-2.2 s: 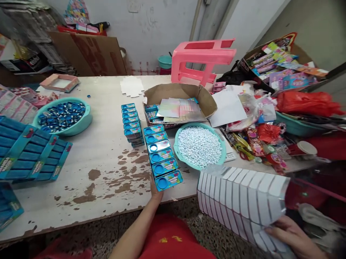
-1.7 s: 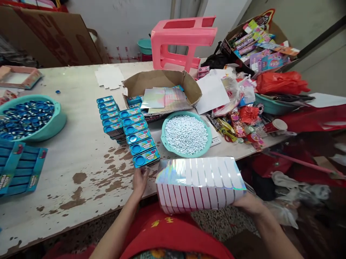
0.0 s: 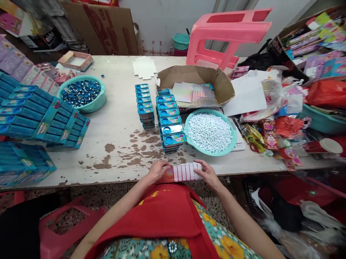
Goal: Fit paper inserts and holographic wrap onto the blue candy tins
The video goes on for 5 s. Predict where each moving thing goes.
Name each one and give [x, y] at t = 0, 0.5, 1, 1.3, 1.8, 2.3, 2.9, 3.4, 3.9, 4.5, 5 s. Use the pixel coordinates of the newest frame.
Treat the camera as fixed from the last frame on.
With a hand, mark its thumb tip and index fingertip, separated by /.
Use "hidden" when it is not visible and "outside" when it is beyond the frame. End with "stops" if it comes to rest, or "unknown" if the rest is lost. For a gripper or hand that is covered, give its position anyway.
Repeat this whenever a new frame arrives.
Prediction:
holographic sticker sheet, mostly peeled: [183, 173] [184, 165] [182, 164] [181, 165] [178, 163] [174, 160] [174, 160] [174, 160] [176, 162] stops
holographic sticker strip: hidden hidden hidden hidden hidden [171, 154] [170, 140] [173, 141] stops
left hand: [169, 166]/[171, 168] [172, 158]/[173, 161] [171, 157]/[172, 161] [171, 157]/[172, 161] [170, 156]/[171, 159] [168, 155]/[168, 163] [162, 137]/[162, 148] [163, 157]/[159, 146] [167, 161]/[167, 155] [167, 158]/[168, 160] [167, 158]/[168, 160]
right hand: [195, 169]/[194, 161] [179, 165]/[175, 161] [178, 165]/[172, 158] [179, 165]/[172, 157] [179, 166]/[178, 167] [178, 151]/[178, 150] [177, 136]/[180, 134] [184, 135]/[187, 131] [177, 159]/[177, 157] [174, 166]/[169, 161] [172, 166]/[168, 158]

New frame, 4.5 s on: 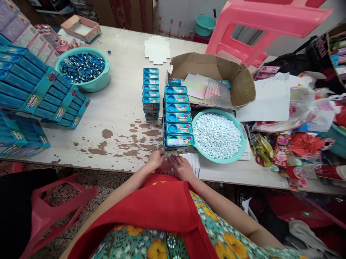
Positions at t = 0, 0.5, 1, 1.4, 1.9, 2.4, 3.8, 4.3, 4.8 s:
holographic sticker strip: hidden hidden hidden hidden hidden [170, 166] [177, 128] stops
left hand: [166, 156]/[166, 158] [167, 156]/[167, 158] [167, 155]/[166, 157] [167, 155]/[166, 157] [166, 155]/[165, 157] [165, 153]/[166, 155] [157, 140]/[154, 143] [163, 154]/[163, 154] [161, 153]/[162, 156]
right hand: [173, 166]/[168, 160] [170, 165]/[167, 156] [171, 166]/[168, 157] [170, 166]/[168, 155] [169, 164]/[169, 153] [174, 165]/[174, 166] [201, 127]/[203, 125] [173, 158]/[171, 154] [168, 165]/[163, 160]

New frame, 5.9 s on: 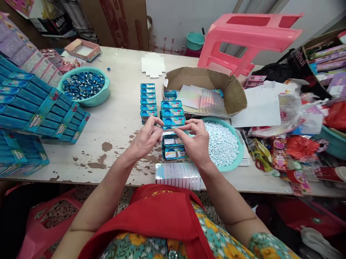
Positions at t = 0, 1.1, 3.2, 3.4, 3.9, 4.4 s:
left hand: [164, 131]/[164, 127] [162, 164]/[158, 160] [165, 122]/[163, 119] [158, 130]/[154, 130] [160, 166]/[160, 165] [160, 166]/[160, 167]
right hand: [178, 129]/[179, 130] [186, 158]/[185, 161] [175, 118]/[180, 114] [184, 118]/[188, 115] [169, 170]/[167, 166] [160, 174]/[157, 172]

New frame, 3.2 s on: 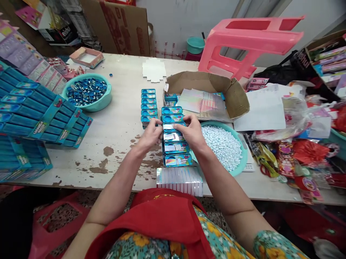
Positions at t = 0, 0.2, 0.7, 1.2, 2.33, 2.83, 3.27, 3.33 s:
holographic sticker strip: hidden hidden hidden hidden [166, 117] [170, 117] [173, 117] [173, 117]
left hand: [165, 128]/[163, 125] [158, 136]/[154, 135] [161, 171]/[160, 169] [160, 171]/[161, 173] [161, 115]/[163, 113] [164, 124]/[162, 122] [161, 166]/[157, 168] [164, 171]/[161, 170]
right hand: [175, 124]/[180, 120] [184, 124]/[188, 121] [169, 176]/[168, 172] [161, 180]/[157, 177] [170, 114]/[173, 115] [176, 113]/[181, 110] [199, 179]/[206, 178] [197, 183]/[204, 181]

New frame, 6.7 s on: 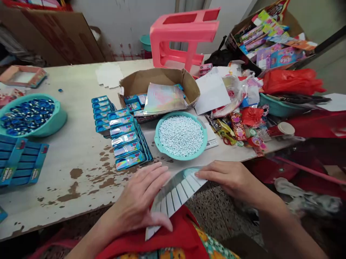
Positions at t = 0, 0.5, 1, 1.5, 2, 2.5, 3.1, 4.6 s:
holographic sticker sheet, mostly full: [174, 196] [160, 187] [108, 192] [114, 187] [123, 190] [110, 190] [64, 205] [64, 205]
pack of blue candy tins: [125, 139] [125, 139] [125, 139] [125, 139] [125, 139] [125, 139] [125, 139] [85, 174]
holographic sticker strip: [130, 160] [130, 160] [130, 160] [130, 160] [130, 160] [130, 160] [130, 160] [82, 210]
holographic sticker strip: [126, 149] [126, 149] [126, 149] [126, 149] [126, 149] [126, 149] [126, 149] [83, 194]
holographic sticker strip: [124, 139] [124, 139] [124, 139] [124, 139] [124, 139] [124, 139] hidden [81, 178]
holographic sticker strip: [122, 129] [122, 129] [122, 129] [122, 129] [122, 129] [122, 129] hidden [81, 163]
holographic sticker strip: [120, 122] [120, 122] [120, 122] [120, 122] [120, 122] [120, 122] [120, 122] [81, 149]
holographic sticker strip: hidden hidden hidden hidden hidden [101, 188] [105, 145] [80, 136]
left hand: [165, 231]/[166, 181] [129, 202]/[140, 195] [78, 222]/[86, 212] [92, 183]/[94, 170] [110, 177]/[111, 180] [102, 172]/[104, 167] [85, 152]/[95, 146] [62, 171]/[90, 161]
right hand: [212, 175]/[196, 174] [193, 198]/[187, 197] [126, 202]/[133, 187] [112, 176]/[108, 177] [117, 182]/[116, 172] [103, 188]/[104, 188] [99, 145]/[104, 141] unknown

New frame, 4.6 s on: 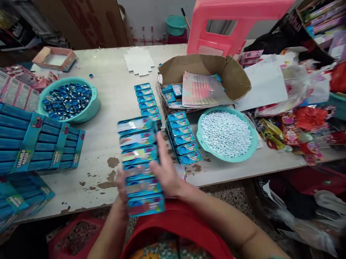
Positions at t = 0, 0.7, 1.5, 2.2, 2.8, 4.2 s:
holographic sticker sheet, mostly full: [181, 173] [162, 185] [165, 179] [174, 177] [166, 180] [172, 182]
pack of blue candy tins: [141, 167] [113, 164] stops
holographic sticker strip: [146, 206] [115, 183] stops
holographic sticker strip: [143, 189] [113, 174] stops
holographic sticker strip: [141, 171] [111, 166] stops
holographic sticker strip: [138, 155] [110, 158] stops
holographic sticker strip: [136, 140] [108, 152] stops
holographic sticker strip: [134, 125] [106, 145] stops
holographic sticker strip: hidden hidden [156, 177] [186, 158] [165, 179] [182, 155]
left hand: [127, 163]/[146, 154] [144, 170]/[146, 163] [150, 165]/[150, 160] [181, 158]/[180, 155] [147, 171]/[147, 164] [182, 159]/[180, 155]

